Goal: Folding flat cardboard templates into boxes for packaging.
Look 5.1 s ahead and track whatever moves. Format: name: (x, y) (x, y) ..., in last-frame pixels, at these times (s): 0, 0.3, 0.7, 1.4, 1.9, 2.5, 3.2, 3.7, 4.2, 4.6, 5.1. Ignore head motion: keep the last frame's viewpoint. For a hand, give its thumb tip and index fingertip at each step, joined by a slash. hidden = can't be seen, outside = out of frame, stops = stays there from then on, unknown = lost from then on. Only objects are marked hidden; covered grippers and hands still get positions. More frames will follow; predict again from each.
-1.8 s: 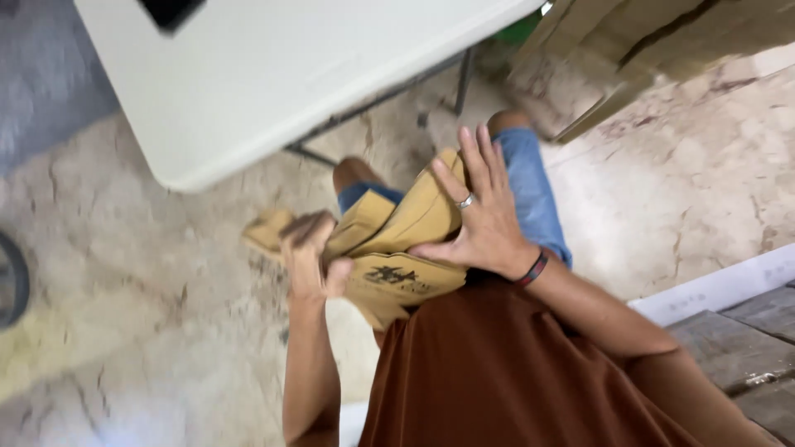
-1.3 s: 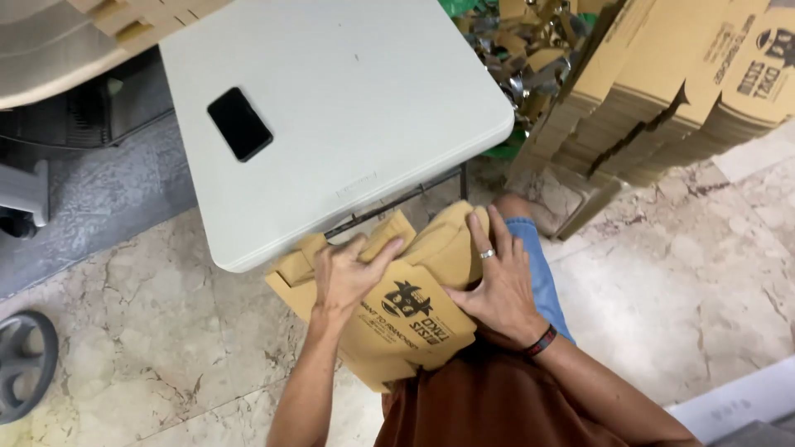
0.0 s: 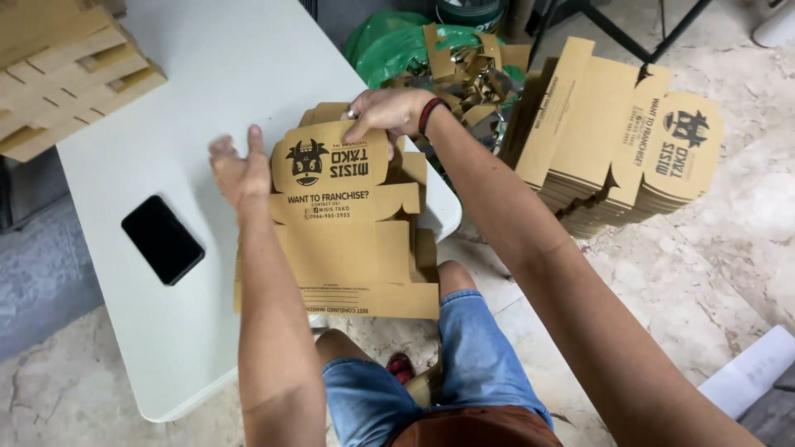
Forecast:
bundle of flat cardboard box templates: (348, 255) (335, 288) (345, 223) (361, 210) (346, 214) (343, 182) (324, 159) stops
thin bunch of cardboard box templates: (338, 199) (350, 182) (613, 83) (615, 126) (620, 130) (620, 130) (620, 130) hidden hidden hidden hidden
thick bundle of flat cardboard box templates: hidden hidden hidden hidden hidden hidden hidden (609, 128) (609, 131) (608, 129) (619, 99)
left hand: (252, 132)/(232, 146) (284, 286)/(231, 253) (367, 314)/(351, 283) (390, 293)/(385, 260) (287, 248)/(262, 218) (341, 282)/(314, 243) (489, 208)/(479, 177) (550, 153)/(527, 138) (553, 153)/(526, 137) (554, 153)/(530, 139) (501, 96)/(454, 53)
right hand: (342, 143)/(341, 134) (394, 97)/(384, 92) (708, 118)/(713, 101) (695, 169)/(704, 180) (426, 279)/(447, 239) (425, 172)/(440, 151) (720, 118)/(743, 136) (677, 151)/(702, 164) (678, 150)/(703, 162) (694, 134)/(709, 143) (564, 55)/(558, 54)

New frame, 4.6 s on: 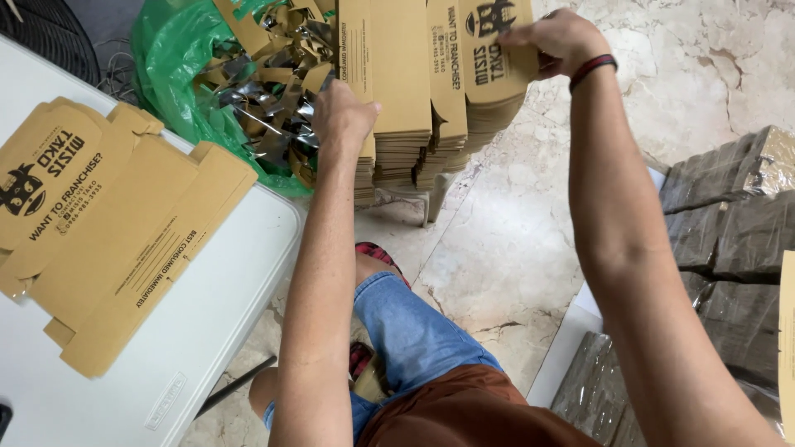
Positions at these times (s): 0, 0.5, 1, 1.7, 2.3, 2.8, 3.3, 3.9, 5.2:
thick bundle of flat cardboard box templates: (422, 62) (405, 31) (43, 328) (14, 320) (46, 309) outside (287, 430) (311, 443) outside
left hand: (381, 107)/(353, 100) (251, 85)/(146, 55) outside (40, 371)/(29, 357) (74, 364)/(63, 354) outside outside outside/(236, 439) outside
right hand: (499, 39)/(518, 42) outside outside outside outside outside/(98, 379) (311, 377)/(333, 338) (266, 377)/(307, 371) outside

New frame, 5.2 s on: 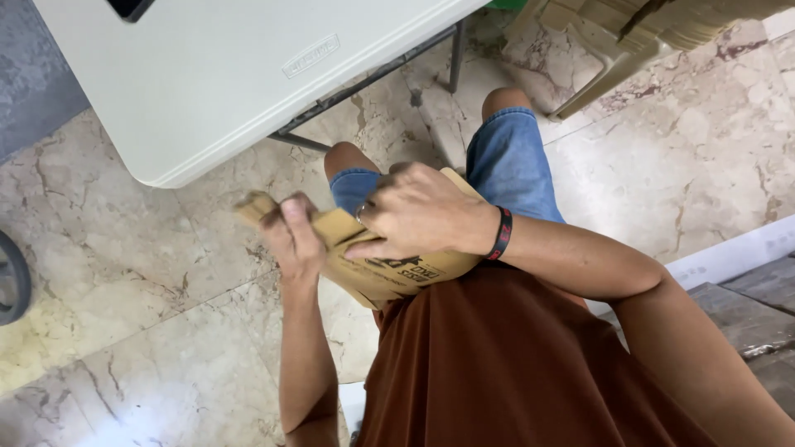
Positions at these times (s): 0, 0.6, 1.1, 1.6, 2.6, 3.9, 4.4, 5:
left hand: (284, 195)/(311, 217) (269, 218)/(298, 253) (262, 241)/(304, 271) (257, 246)/(287, 273) (263, 247)/(290, 275) (268, 248)/(295, 277) stops
right hand: (344, 265)/(389, 228) (457, 248)/(440, 236) (450, 251)/(436, 251) (445, 222)/(425, 222) (436, 239)/(412, 223) (443, 254)/(417, 231) (448, 271)/(406, 234) (440, 265)/(408, 233)

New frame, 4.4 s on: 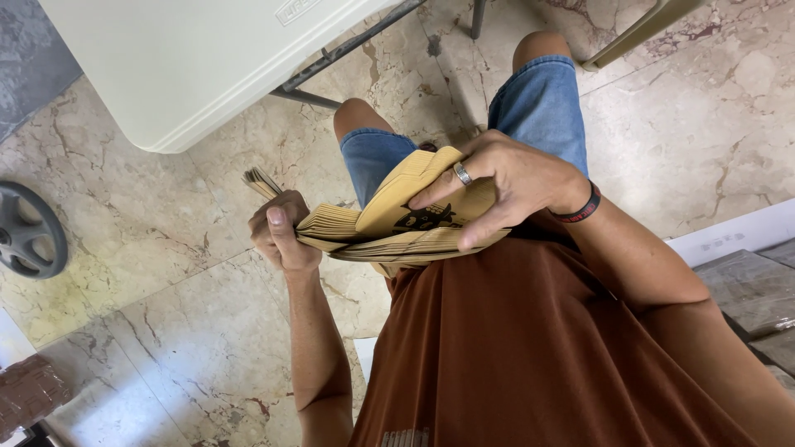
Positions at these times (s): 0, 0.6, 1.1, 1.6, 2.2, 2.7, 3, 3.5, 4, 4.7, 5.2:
thick bundle of flat cardboard box templates: (391, 221) (390, 222) (388, 218) (390, 217) (389, 219) (388, 219) (386, 219) (388, 218) (387, 216) (377, 211) (387, 192)
left hand: (271, 215)/(301, 242) (271, 219)/(299, 244) (272, 218)/(303, 244) (276, 209)/(296, 242) (278, 210)/(299, 243) (281, 208)/(297, 244) (280, 209)/(298, 243) (282, 207)/(296, 242) (284, 202)/(299, 237) (322, 137)/(331, 134) (331, 168)/(327, 143)
right hand: (457, 248)/(413, 207) (450, 240)/(415, 205) (435, 187)/(405, 191) (445, 248)/(402, 192) (426, 211)/(404, 174) (441, 261)/(397, 204) (443, 243)/(400, 200) (441, 237)/(402, 198) (416, 185)/(393, 182) (404, 223)/(427, 227) (456, 265)/(433, 258)

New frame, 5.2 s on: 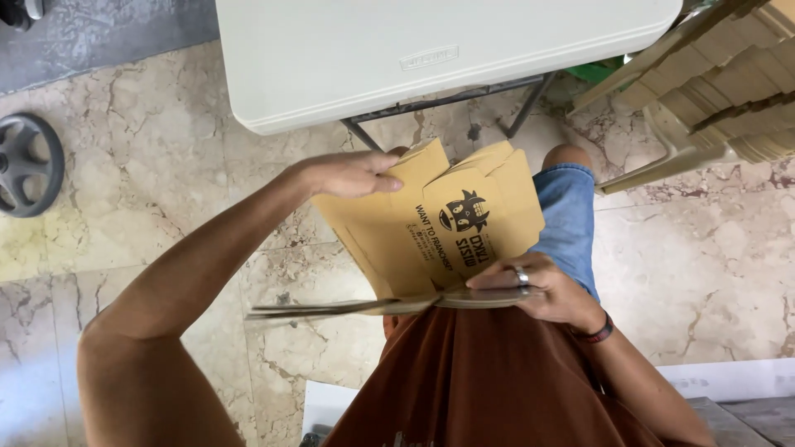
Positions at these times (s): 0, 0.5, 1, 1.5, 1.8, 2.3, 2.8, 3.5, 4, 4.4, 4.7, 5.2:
thick bundle of flat cardboard box templates: (435, 223) (418, 231) (436, 214) (446, 169) outside outside outside outside (592, 44) (585, 42) (544, 100) outside
thin bunch of cardboard box templates: (404, 304) (774, 81) outside outside outside stops
left hand: (400, 186)/(396, 169) (394, 197)/(389, 186) (413, 199)/(401, 162) (384, 155)/(389, 139) (367, 55)/(333, 30) outside outside outside (508, 37)/outside (513, 41)/outside outside outside
right hand: (489, 296)/(472, 284) outside outside outside outside outside outside outside (664, 58)/(661, 77) (657, 63)/(650, 68) (623, 132)/(616, 123) outside

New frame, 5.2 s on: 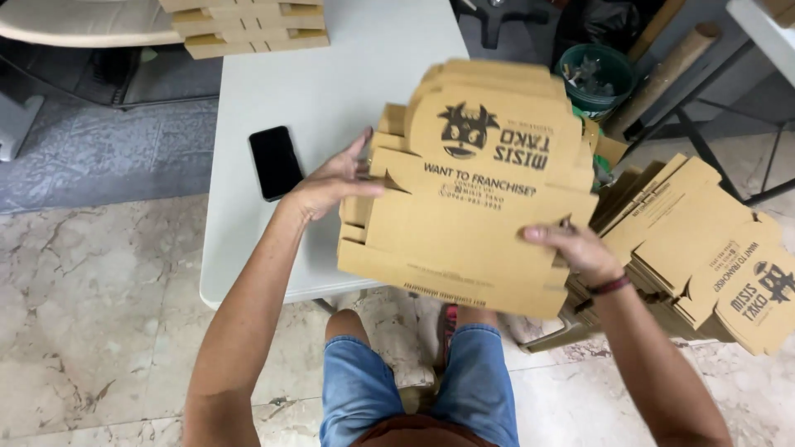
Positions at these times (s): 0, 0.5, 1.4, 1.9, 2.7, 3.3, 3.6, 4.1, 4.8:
thick bundle of flat cardboard box templates: (470, 192) (437, 159) (435, 141) (431, 140) (445, 158) (450, 145) (449, 142) (452, 140) (458, 143)
left hand: (387, 192)/(373, 128) (364, 216)/(355, 183) (387, 182)/(344, 166) (374, 193)/(342, 169) (417, 175)/(396, 166) (410, 158)/(398, 151) (413, 156)/(399, 145) (387, 204)/(396, 153) (388, 199)/(402, 168)
right hand: (517, 223)/(520, 222) (491, 220)/(496, 195) (473, 177)/(502, 150) (489, 172)/(511, 144) (495, 151)/(510, 153) (502, 137)/(506, 148) (497, 134)/(522, 129) (536, 190)/(531, 166) (541, 187)/(530, 155)

